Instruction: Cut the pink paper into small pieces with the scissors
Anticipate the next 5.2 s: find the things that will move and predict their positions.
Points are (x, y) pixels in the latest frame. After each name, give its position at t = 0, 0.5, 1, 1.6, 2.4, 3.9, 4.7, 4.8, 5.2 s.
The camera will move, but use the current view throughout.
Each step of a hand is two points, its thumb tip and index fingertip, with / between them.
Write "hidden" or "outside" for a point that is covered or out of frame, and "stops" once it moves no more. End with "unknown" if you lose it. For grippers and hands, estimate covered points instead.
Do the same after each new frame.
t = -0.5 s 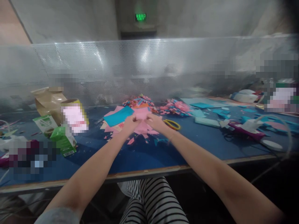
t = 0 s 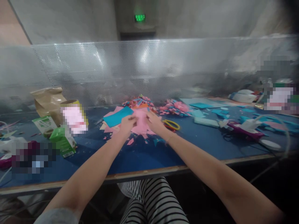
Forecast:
right hand: (146, 118)/(142, 113) (144, 119)/(140, 111) (141, 124)/(136, 115) (144, 117)/(145, 120) (144, 116)/(146, 118) (147, 113)/(148, 115) (144, 119)/(145, 121) stops

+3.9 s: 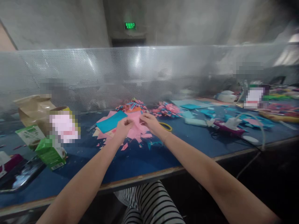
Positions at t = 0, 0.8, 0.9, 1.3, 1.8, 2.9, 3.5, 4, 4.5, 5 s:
right hand: (140, 117)/(141, 119) (138, 123)/(138, 126) (137, 124)/(137, 126) (137, 125)/(137, 127) (135, 124)/(137, 128) (135, 126)/(137, 127) (134, 127)/(138, 128) (133, 128)/(138, 128) (135, 123)/(137, 127) (134, 124)/(136, 127)

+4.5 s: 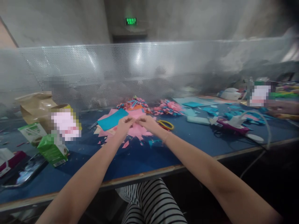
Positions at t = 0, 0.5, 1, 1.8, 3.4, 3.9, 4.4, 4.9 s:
pink paper sheet: (135, 121) (134, 121) (134, 120) (133, 120) (134, 117) (133, 116) (126, 112) (121, 111)
scissors with orange and yellow handles: (162, 124) (162, 124) (162, 124) (162, 124) (157, 125) (153, 117) (148, 118) (138, 121)
left hand: (136, 120)/(134, 121) (134, 120)/(135, 120) (134, 118)/(134, 120) (129, 116)/(129, 118) (133, 118)/(132, 122) (132, 118)/(130, 114) (131, 115)/(126, 118) (127, 112)/(127, 117)
right hand: (136, 121)/(138, 125) (135, 122)/(137, 125) (136, 121)/(138, 125) (137, 121)/(139, 125) (157, 127)/(160, 123) (153, 119)/(156, 115) (143, 116)/(141, 114) (136, 122)/(133, 122)

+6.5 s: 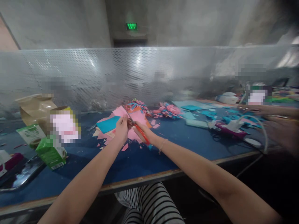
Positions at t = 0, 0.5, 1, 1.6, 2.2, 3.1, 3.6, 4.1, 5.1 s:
pink paper sheet: (121, 113) (120, 112) (123, 112) (124, 112) (124, 112) (132, 117) (124, 115) stops
scissors with orange and yellow handles: (136, 126) (136, 124) (136, 126) (136, 125) (135, 124) (142, 120) (140, 122) (139, 124) (139, 124)
left hand: (128, 115)/(129, 121) (127, 114)/(129, 120) (130, 115)/(130, 122) (131, 115)/(129, 123) (129, 114)/(130, 122) (135, 125)/(134, 124) (130, 117)/(128, 118) stops
right hand: (133, 128)/(133, 129) (133, 128)/(135, 128) (133, 127)/(134, 129) (132, 127)/(134, 129) (132, 128)/(133, 128) (136, 123)/(140, 119) (135, 123)/(136, 123) (134, 126)/(137, 128) (134, 127)/(138, 129)

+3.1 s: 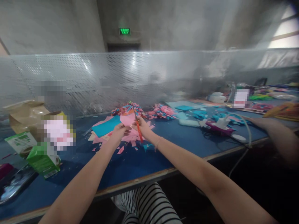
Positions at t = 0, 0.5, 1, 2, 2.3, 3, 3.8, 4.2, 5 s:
pink paper sheet: (127, 120) (119, 118) (118, 119) (118, 119) (118, 119) (123, 122) (129, 124) stops
left hand: (131, 127)/(129, 127) (124, 120)/(123, 120) stops
right hand: (131, 126)/(135, 121) (130, 125)/(131, 126) (129, 128)/(132, 130) (129, 129)/(134, 131) (129, 128)/(133, 131) (133, 124)/(136, 120) stops

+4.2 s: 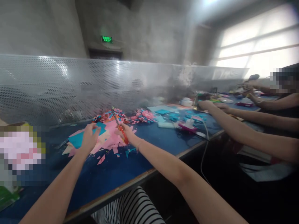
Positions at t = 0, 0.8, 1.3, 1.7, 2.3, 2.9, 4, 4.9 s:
pink paper sheet: (108, 133) (109, 131) (111, 129) (111, 130) (112, 130) (110, 130) (102, 127) (101, 126)
scissors with orange and yellow handles: (120, 128) (121, 127) (119, 130) (119, 130) (119, 130) (120, 131) (116, 135) (116, 135)
left hand: (100, 128)/(97, 124) (108, 132)/(106, 133) (112, 133)/(109, 132) (112, 135)/(110, 135) (112, 137)/(110, 137) (112, 136)/(110, 136) (104, 127)/(103, 129) (104, 127)/(104, 129)
right hand: (114, 132)/(117, 128) (115, 129)/(117, 127) (114, 133)/(116, 128) (115, 134)/(116, 129) (116, 133)/(116, 129) (116, 133)/(116, 129) (111, 139)/(114, 137) (112, 137)/(113, 138)

